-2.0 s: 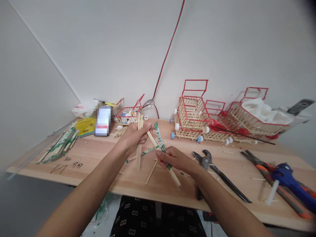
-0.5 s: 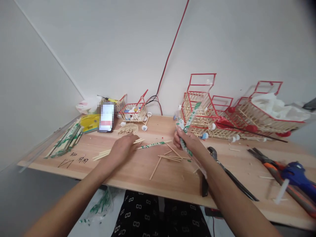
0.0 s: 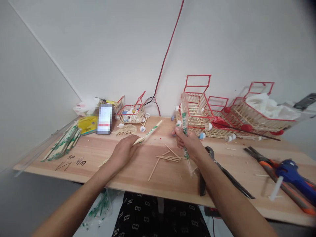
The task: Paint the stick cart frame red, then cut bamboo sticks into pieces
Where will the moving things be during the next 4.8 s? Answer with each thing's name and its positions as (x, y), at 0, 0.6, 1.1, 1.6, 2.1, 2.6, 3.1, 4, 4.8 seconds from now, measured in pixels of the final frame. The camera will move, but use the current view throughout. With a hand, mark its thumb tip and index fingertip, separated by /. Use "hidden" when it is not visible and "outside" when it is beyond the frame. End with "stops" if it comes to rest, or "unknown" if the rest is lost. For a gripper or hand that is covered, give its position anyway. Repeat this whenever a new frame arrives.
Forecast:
bunch of bare bamboo chopsticks: (121, 151) (140, 176) (140, 157) (140, 140) (104, 126) (138, 149) (139, 150) (142, 152) (142, 152)
wrapped chopstick pair: (150, 133) (173, 145) (172, 134) (167, 153) hidden hidden hidden hidden hidden
bunch of empty green-printed wrappers: (185, 135) (188, 134) (178, 138) (174, 148) (176, 150) (179, 139) (181, 139) (167, 148) (157, 155)
left hand: (139, 145)/(141, 146) (165, 162)/(162, 172) (168, 156)/(166, 167) (158, 123)/(155, 132) (106, 104)/(106, 112) (154, 137)/(154, 133) unknown
right hand: (176, 127)/(174, 134) (182, 123)/(178, 132) (172, 130)/(170, 141) (161, 141)/(162, 155) (164, 140)/(168, 154) (170, 131)/(171, 144) (172, 129)/(172, 142) (165, 147)/(165, 156) (158, 162)/(152, 163)

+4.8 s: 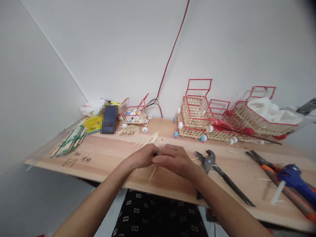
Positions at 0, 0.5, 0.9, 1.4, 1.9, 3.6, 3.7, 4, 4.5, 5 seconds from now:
bunch of empty green-printed wrappers: (158, 154) (158, 147) (153, 141) (96, 140) (99, 146) (103, 147) stops
bunch of wrapped chopsticks: hidden hidden hidden hidden hidden (51, 124) (63, 124) (126, 131) (168, 146) (167, 146)
left hand: (158, 161)/(161, 167) (160, 147)/(160, 145) (151, 137)/(155, 135) (90, 141)/(92, 139) (100, 147)/(102, 144) (65, 125)/(62, 124) (74, 126)/(71, 124) (132, 133)/(130, 130) (178, 153)/(174, 156) (174, 153)/(171, 161)
right hand: (159, 161)/(154, 161) (162, 142)/(164, 153) (162, 143)/(160, 152) (162, 144)/(160, 152) (162, 147)/(161, 153) (164, 144)/(162, 150) (164, 144)/(163, 150) (168, 136)/(163, 141) (192, 122)/(183, 128) (187, 126)/(180, 138)

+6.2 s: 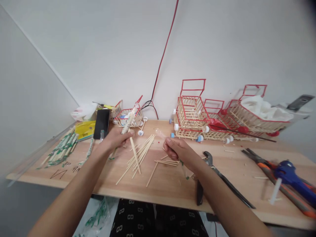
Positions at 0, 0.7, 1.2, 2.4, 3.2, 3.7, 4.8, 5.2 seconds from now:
bunch of wrapped chopsticks: (126, 128) (162, 147) (151, 152) (105, 119) (151, 135) (166, 148) (162, 146) (149, 136)
bunch of clear green-printed wrappers: (177, 155) (181, 160) (183, 155) (190, 165) (183, 156) (183, 158) (173, 168) (179, 171)
left hand: (136, 133)/(127, 139) (173, 151)/(167, 156) (159, 157)/(154, 169) (115, 114)/(110, 123) (154, 139)/(155, 143) (171, 151)/(171, 157) (167, 155)/(163, 167) (158, 142)/(156, 146)
right hand: (167, 139)/(167, 151) (173, 131)/(177, 140) (186, 126)/(179, 136) (169, 140)/(172, 156) (174, 132)/(168, 134) (175, 131)/(176, 141) (174, 133)/(170, 147) (162, 146)/(164, 163)

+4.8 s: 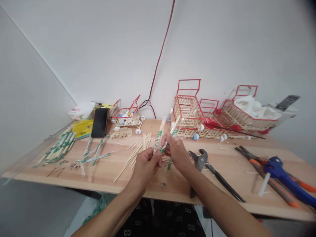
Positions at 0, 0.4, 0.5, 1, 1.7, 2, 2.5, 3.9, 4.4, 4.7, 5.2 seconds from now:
bunch of empty green-printed wrappers: (93, 157) (93, 157) (93, 157) (93, 157) (93, 157) (93, 157) (93, 157) (93, 157) (94, 155) (95, 154) (92, 136)
bunch of wrapped chopsticks: (158, 143) (146, 133) (148, 128) (108, 118) (152, 136) (169, 144) (166, 133) hidden hidden hidden hidden
bunch of clear green-printed wrappers: (169, 163) (175, 166) (175, 170) (179, 167) (180, 155) (182, 153) (173, 161) (179, 156) (175, 150) stops
left hand: (163, 151)/(159, 163) (154, 138)/(153, 143) (155, 136)/(152, 141) (121, 117)/(116, 123) (153, 143)/(156, 149) (170, 157)/(172, 164) (167, 152)/(166, 165) (139, 132)/(132, 139) (116, 142)/(110, 132) (102, 158)/(91, 145) (101, 141)/(99, 146)
right hand: (170, 130)/(166, 144) (158, 143)/(161, 159) (154, 149)/(159, 165) (159, 148)/(168, 163) (169, 130)/(163, 132) (176, 125)/(171, 132) (163, 134)/(161, 146) (165, 135)/(165, 145) (170, 132)/(168, 137) stops

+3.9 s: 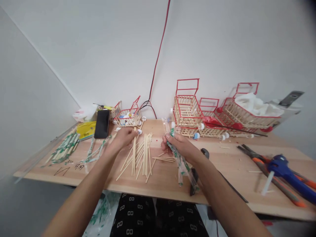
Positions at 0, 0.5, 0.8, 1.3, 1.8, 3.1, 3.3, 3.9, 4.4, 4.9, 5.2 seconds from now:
bunch of empty green-printed wrappers: (94, 155) (96, 154) (97, 154) (94, 137) (165, 136) (150, 130) (149, 130) (144, 124) (149, 132) (150, 142) (156, 132)
bunch of clear green-printed wrappers: (178, 155) (175, 149) (174, 149) (173, 147) (175, 140) (159, 133) (158, 134) (154, 137) (155, 135) (154, 148) (160, 137)
left hand: (140, 132)/(132, 139) (118, 142)/(111, 133) (105, 158)/(95, 146) (103, 141)/(101, 146) (176, 132)/(174, 130) (167, 136)/(163, 137) (166, 134)/(162, 138) (158, 126)/(156, 130) (162, 129)/(164, 141) (164, 144)/(161, 148) (163, 137)/(167, 135)
right hand: (164, 135)/(165, 144) (169, 131)/(167, 136) (167, 132)/(166, 136) (167, 131)/(167, 136) (171, 127)/(170, 133) (158, 122)/(153, 121) (158, 123)/(154, 119) (159, 136)/(158, 136) (173, 121)/(170, 122) (157, 141)/(151, 144) (165, 131)/(160, 130)

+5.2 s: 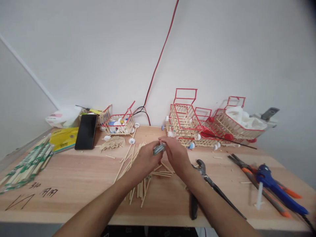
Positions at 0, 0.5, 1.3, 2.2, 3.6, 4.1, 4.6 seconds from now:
bunch of empty green-printed wrappers: (159, 150) (163, 157) (163, 163) (163, 161) (159, 159) (163, 152) (159, 158)
bunch of clear green-printed wrappers: (159, 150) (163, 157) (163, 163) (163, 161) (159, 159) (163, 152) (159, 158)
left hand: (162, 151)/(166, 148) (165, 148)/(169, 148) (166, 147)/(165, 148) (163, 145)/(157, 146) (158, 146)/(156, 148) (160, 146)/(159, 149) (157, 149)/(164, 146)
right hand: (164, 144)/(157, 142) (167, 140)/(164, 141) (163, 142)/(157, 136) (160, 147)/(161, 150) (162, 149)/(160, 147) (170, 143)/(168, 140) (165, 147)/(166, 146)

